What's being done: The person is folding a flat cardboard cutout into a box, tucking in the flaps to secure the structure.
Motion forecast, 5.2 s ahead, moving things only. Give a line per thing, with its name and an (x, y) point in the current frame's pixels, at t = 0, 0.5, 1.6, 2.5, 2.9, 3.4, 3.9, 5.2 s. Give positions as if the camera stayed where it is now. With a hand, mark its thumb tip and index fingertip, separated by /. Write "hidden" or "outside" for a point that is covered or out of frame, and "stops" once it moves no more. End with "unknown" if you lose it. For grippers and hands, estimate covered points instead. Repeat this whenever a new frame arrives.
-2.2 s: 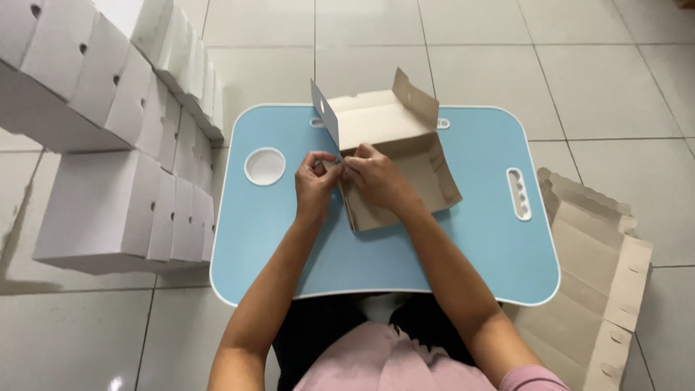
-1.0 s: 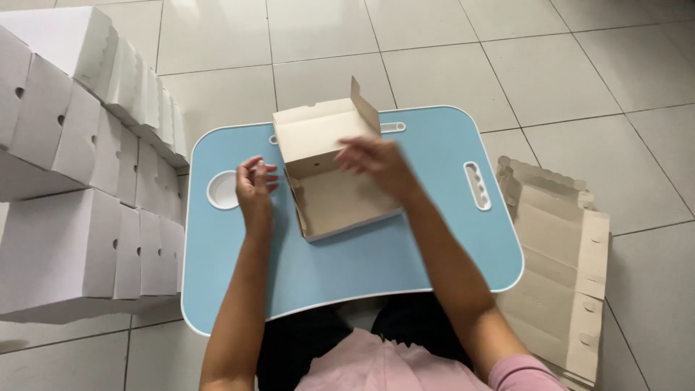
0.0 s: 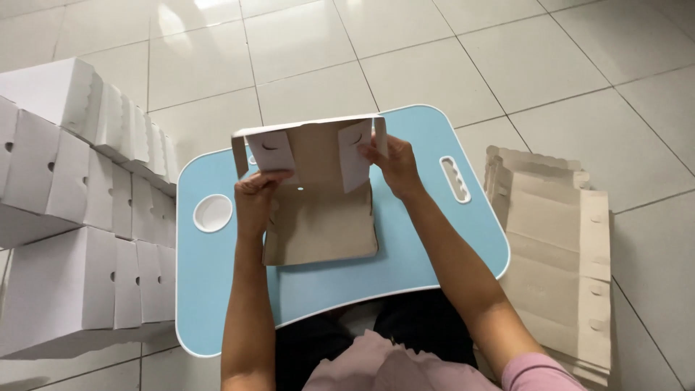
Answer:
white cardboard box with brown interior: (316, 189) (317, 181) (302, 176) (306, 175) (305, 177) (306, 176) (306, 177) (314, 201)
left hand: (280, 182)/(289, 178) (351, 173)/(325, 145) (333, 130)/(337, 124) (350, 151)/(352, 129) (350, 150)/(352, 128) (357, 149)/(357, 129) (355, 154)/(354, 135) (295, 191)/(239, 169)
right hand: (359, 148)/(361, 150) (362, 145)/(360, 147) (361, 155)/(364, 140) (377, 140)/(365, 138) (376, 140)/(365, 139) (379, 141)/(367, 141) (379, 142)/(379, 140) (319, 236)/(347, 205)

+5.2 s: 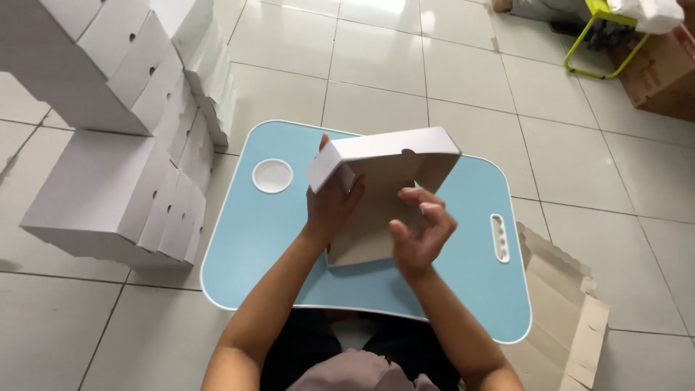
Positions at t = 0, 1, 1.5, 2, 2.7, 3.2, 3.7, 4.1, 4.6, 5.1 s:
white cardboard box with brown interior: (380, 193) (393, 190) (411, 189) (402, 182) (405, 181) (401, 172) stops
left hand: (364, 178)/(326, 139) (367, 185)/(363, 179) (357, 177)/(360, 172) (355, 174)/(348, 175) (357, 170)/(345, 177) (360, 168)/(351, 170) (356, 167)/(348, 171) (356, 168)/(352, 167) stops
right hand: (392, 224)/(425, 206) (402, 144)/(400, 143) (367, 177)/(369, 176) (362, 181)/(365, 178) (358, 188)/(356, 173) (360, 179)/(357, 162) (363, 175)/(360, 166) (370, 178)/(366, 172) (366, 180)/(365, 169) (357, 184)/(360, 172)

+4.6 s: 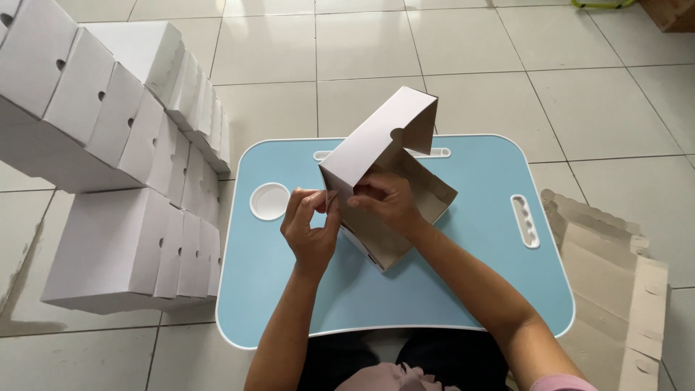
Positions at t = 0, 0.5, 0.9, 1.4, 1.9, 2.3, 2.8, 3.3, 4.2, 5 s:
white cardboard box with brown interior: (387, 179) (385, 180) (391, 181) (373, 188) (393, 214) (383, 228) (382, 209) (383, 217) (392, 206) (393, 213)
left hand: (336, 194)/(333, 192) (338, 195)/(335, 195) (372, 218)/(342, 209) (316, 196)/(296, 162) (340, 204)/(315, 161) (311, 201)/(309, 172) (327, 195)/(327, 190) (330, 192)/(335, 173) (309, 202)/(319, 161) (373, 257)/(368, 228)
right hand: (351, 200)/(349, 188) (343, 206)/(345, 191) (348, 202)/(342, 182) (421, 198)/(415, 189) (425, 217)/(427, 192) (421, 221)/(431, 212) (440, 192)/(435, 194) (434, 197)/(430, 175) (460, 181)/(455, 157) (454, 267)/(467, 230)

